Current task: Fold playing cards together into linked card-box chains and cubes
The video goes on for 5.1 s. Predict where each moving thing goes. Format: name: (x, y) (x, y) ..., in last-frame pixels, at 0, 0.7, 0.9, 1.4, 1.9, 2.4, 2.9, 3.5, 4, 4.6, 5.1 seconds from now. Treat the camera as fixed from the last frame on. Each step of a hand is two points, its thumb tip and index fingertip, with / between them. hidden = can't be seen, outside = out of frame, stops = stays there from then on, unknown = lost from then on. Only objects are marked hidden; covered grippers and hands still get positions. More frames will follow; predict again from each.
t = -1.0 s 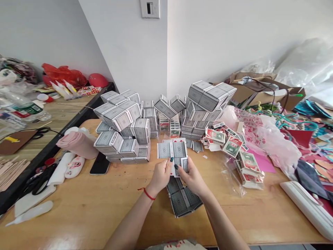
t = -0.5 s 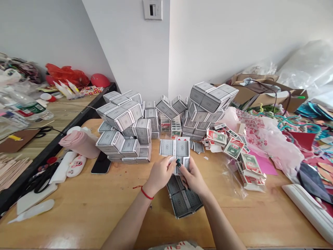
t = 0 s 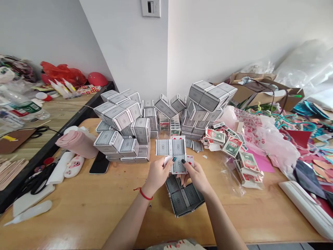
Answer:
linked chain of folded playing cards: (175, 153) (176, 153) (177, 153) (176, 153) (174, 154) (174, 152) (174, 153) (175, 153) (183, 155) (193, 156) (194, 155)
left hand: (173, 160)/(169, 170) (172, 160)/(168, 172) (173, 161)/(171, 171) (167, 157)/(172, 167) (173, 164)/(181, 166) (172, 161)/(174, 165) (174, 161)/(173, 161) (176, 167)/(174, 166) (178, 162)/(178, 169) (170, 152)/(168, 148) (163, 154)/(165, 153)
right hand: (184, 162)/(182, 171) (181, 163)/(182, 170) (181, 163)/(183, 170) (181, 162)/(182, 171) (179, 163)/(181, 170) (178, 162)/(177, 166) (176, 167)/(176, 165) (176, 168)/(178, 169) (182, 166)/(182, 166) (191, 165)/(193, 167) (194, 164)/(196, 160)

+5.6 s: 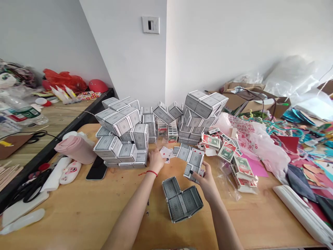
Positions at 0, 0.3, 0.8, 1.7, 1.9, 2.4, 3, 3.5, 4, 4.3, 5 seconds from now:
linked chain of folded playing cards: (191, 160) (190, 159) (174, 171) (181, 177) (181, 177) (178, 178) (178, 184) (179, 186) stops
red ace playing card: (165, 153) (166, 158) (171, 153) (164, 162) (165, 163) (165, 164) (166, 167) (169, 169) (171, 171) (168, 170) (170, 174)
left hand: (164, 159)/(161, 152) (164, 162)/(164, 161) (171, 157)/(172, 156) (162, 164)/(164, 159) (165, 164)/(166, 161) (164, 165)/(165, 163) (168, 163)/(170, 160) (170, 163)/(170, 163) (176, 166)/(173, 168) (172, 164)/(167, 166) (173, 166)/(174, 169)
right hand: (192, 170)/(198, 162) (191, 168)/(202, 157) (189, 161)/(189, 149) (184, 164)/(182, 157) (185, 164)/(183, 157) (184, 164)/(185, 160) (181, 164)/(179, 160) (180, 163)/(179, 161) (180, 164)/(180, 162) (182, 165)/(181, 165) (181, 164)/(179, 161)

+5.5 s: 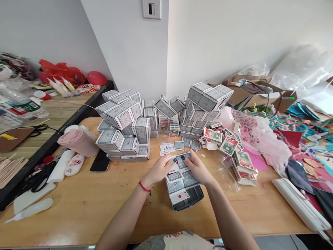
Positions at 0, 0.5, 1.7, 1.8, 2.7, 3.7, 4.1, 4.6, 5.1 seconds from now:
linked chain of folded playing cards: (180, 178) (180, 178) (177, 176) (176, 176) (159, 176) (165, 164) (170, 161) (165, 161) (166, 161)
joker playing card: (166, 147) (166, 147) (166, 147) (166, 147) (167, 148) (179, 152) (182, 155) (179, 161) (177, 160)
left hand: (176, 160)/(179, 162) (176, 159)/(180, 160) (180, 162)/(173, 164) (179, 160)/(171, 164) (156, 160)/(154, 162) (159, 157)/(156, 156) (160, 157)/(156, 157) (160, 158)/(156, 158) (162, 158)/(160, 159)
right hand: (184, 157)/(181, 154) (184, 158)/(181, 152) (182, 151)/(181, 162) (181, 153)/(181, 163) (172, 153)/(170, 150) (184, 154)/(181, 153) (189, 158)/(186, 160) (193, 163)/(183, 163) (197, 165)/(187, 166)

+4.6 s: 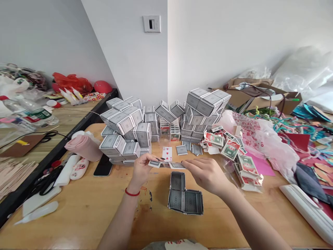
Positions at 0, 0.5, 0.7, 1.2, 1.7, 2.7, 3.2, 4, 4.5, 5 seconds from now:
linked chain of folded playing cards: (164, 165) (165, 165) (165, 165) (166, 165) (167, 167) (168, 172) (169, 176) (169, 178) (165, 174) (167, 176)
joker playing card: (177, 165) (176, 164) (176, 164) (177, 163) (178, 164) (181, 163) (183, 168) (181, 169) (179, 164) (181, 168)
left hand: (159, 162)/(156, 162) (162, 162)/(160, 163) (162, 162)/(161, 164) (159, 161)/(162, 162) (161, 164)/(164, 165) (163, 159)/(163, 161) (162, 159)/(165, 159) (163, 160)/(165, 160) (162, 153)/(164, 154) (164, 156)/(167, 157)
right hand: (192, 167)/(182, 167) (196, 169)/(186, 170) (198, 170)/(187, 170) (198, 169)/(188, 168) (202, 172)/(193, 173) (181, 162)/(180, 168) (183, 166)/(191, 177) (176, 166)/(184, 179) (179, 165)/(184, 179) (181, 172)/(188, 179)

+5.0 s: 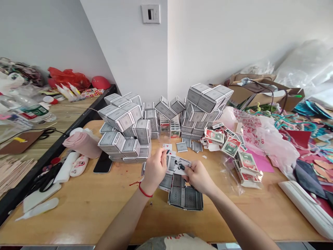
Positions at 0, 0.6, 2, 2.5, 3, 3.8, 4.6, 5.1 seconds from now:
linked chain of folded playing cards: (168, 174) (169, 171) (172, 155) (168, 159) (167, 159) (152, 151) (154, 151) (162, 153)
joker playing card: (181, 165) (181, 164) (191, 163) (188, 164) (188, 164) (198, 156) (181, 163) (185, 162)
left hand: (164, 153)/(167, 155) (173, 159)/(168, 147) (161, 169)/(159, 161) (168, 168)/(169, 164) (170, 168)/(170, 160) (160, 161)/(158, 160) (160, 161)/(159, 160) (166, 162)/(166, 157)
right hand: (181, 169)/(188, 176) (184, 165)/(188, 175) (188, 165)/(194, 149) (188, 164)/(187, 149) (186, 165)/(187, 148) (203, 158)/(204, 164) (188, 166)/(186, 169) (191, 161)/(189, 165)

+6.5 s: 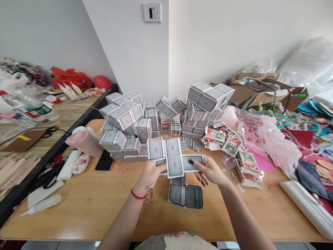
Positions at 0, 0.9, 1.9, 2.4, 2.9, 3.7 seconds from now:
linked chain of folded playing cards: (168, 156) (168, 158) (173, 159) (172, 156) (173, 157) (174, 158)
left hand: (172, 165)/(173, 157) (171, 164)/(172, 159) (177, 166)/(179, 161) stops
right hand: (192, 162)/(201, 178) (191, 164)/(204, 176) (191, 164)/(200, 177) (191, 159)/(193, 166) (190, 160)/(191, 166) (190, 162)/(192, 169)

